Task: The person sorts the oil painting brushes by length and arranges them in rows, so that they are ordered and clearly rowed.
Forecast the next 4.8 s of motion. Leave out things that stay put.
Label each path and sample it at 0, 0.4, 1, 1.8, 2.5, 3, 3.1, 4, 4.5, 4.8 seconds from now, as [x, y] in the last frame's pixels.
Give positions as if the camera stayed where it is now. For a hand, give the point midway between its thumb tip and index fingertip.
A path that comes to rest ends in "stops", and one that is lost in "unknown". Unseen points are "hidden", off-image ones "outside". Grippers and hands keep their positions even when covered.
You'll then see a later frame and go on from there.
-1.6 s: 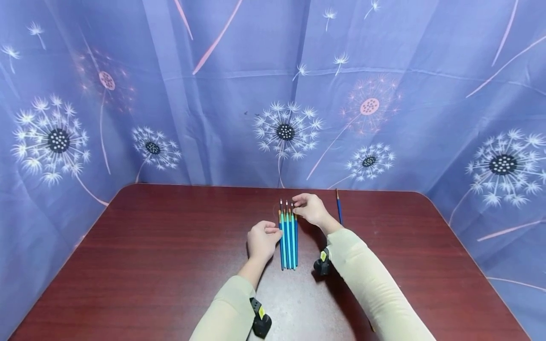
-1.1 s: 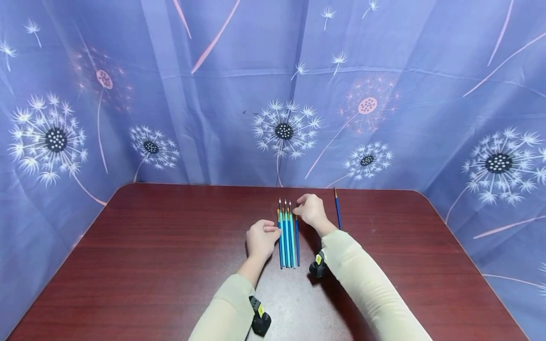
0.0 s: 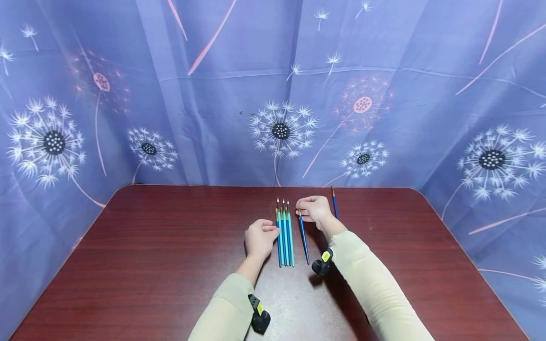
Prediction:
short blue paintbrush: [303, 234] [309, 234] [317, 228] [341, 217] [344, 206] [342, 206] [342, 206] [336, 209] stops
right hand: [301, 203] [311, 201] [321, 200] [345, 190] [350, 185] [346, 186] [345, 187] [345, 190] [344, 191] [336, 190]

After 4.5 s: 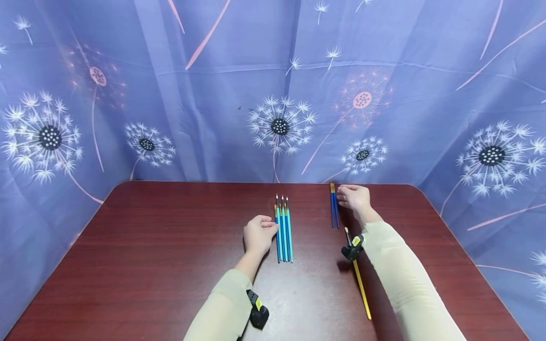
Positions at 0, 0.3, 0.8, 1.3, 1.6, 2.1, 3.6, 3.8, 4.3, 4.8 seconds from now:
long teal paintbrush: [289, 230] [289, 230] [289, 230] [289, 230] [289, 230] [289, 230] [290, 229] [291, 229] [300, 228] [304, 225]
right hand: [343, 188] [335, 187] [318, 191] [308, 192] [305, 192] [298, 191] [290, 196] [291, 197] [294, 195] [297, 193]

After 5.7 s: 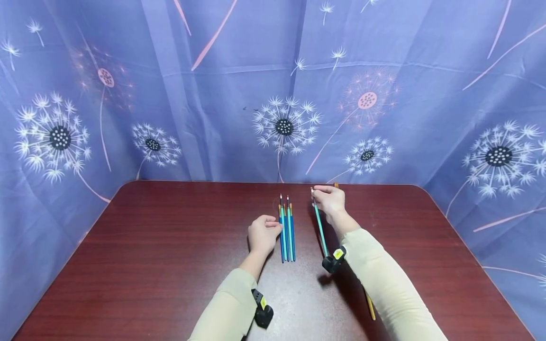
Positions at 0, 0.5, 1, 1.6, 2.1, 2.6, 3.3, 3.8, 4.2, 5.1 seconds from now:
long teal paintbrush: [319, 223] [339, 225] [356, 231] [359, 245] [356, 254] [359, 257] [361, 265] [359, 268] [358, 274] [358, 274]
right hand: [316, 189] [339, 187] [355, 191] [360, 207] [353, 214] [354, 216] [355, 222] [354, 225] [354, 225] [348, 213]

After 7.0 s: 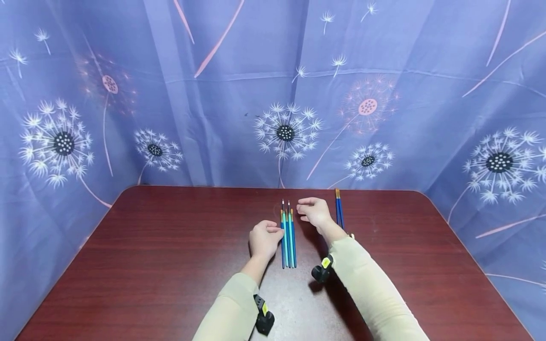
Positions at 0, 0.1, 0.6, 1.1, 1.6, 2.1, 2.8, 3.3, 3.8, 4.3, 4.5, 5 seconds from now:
short blue paintbrush: [293, 238] [293, 238] [294, 238] [295, 238] [293, 238] [295, 239] [306, 238] [310, 238] [310, 235] [315, 233] [319, 232] [328, 228]
right hand: [301, 204] [300, 204] [294, 206] [294, 207] [296, 205] [295, 210] [300, 212] [302, 209] [307, 207] [314, 205] [320, 204] [330, 203]

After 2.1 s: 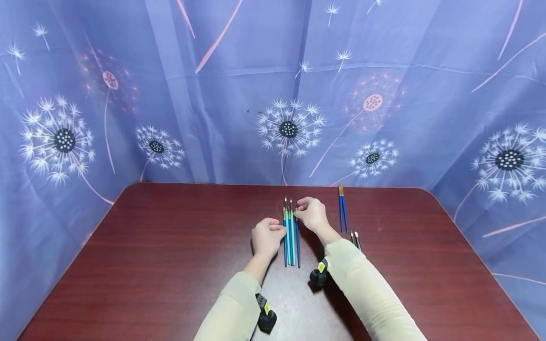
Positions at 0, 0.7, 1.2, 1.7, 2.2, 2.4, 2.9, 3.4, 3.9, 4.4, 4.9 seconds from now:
short blue paintbrush: [298, 238] [309, 236] [313, 237] [313, 234] [319, 232] [323, 230] [331, 227] [344, 226] [352, 221] [361, 219] [357, 219]
right hand: [298, 208] [302, 210] [305, 207] [310, 205] [317, 203] [323, 202] [334, 201] [343, 198] [353, 195] stops

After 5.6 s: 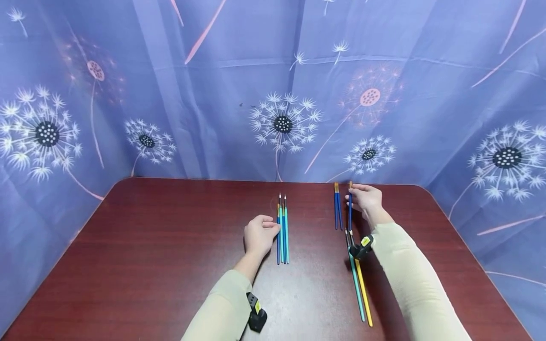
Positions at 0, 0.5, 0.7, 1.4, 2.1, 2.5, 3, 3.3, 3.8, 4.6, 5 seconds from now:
long teal paintbrush: [287, 229] [287, 229] [287, 229] [287, 229] [287, 229] [287, 229] [287, 229] [287, 229] [287, 231] [297, 229] [299, 227]
right hand: [354, 187] [349, 188] [348, 189] [352, 189] [339, 191] [326, 192] [306, 193] [293, 195] [288, 195] [290, 194] [296, 192]

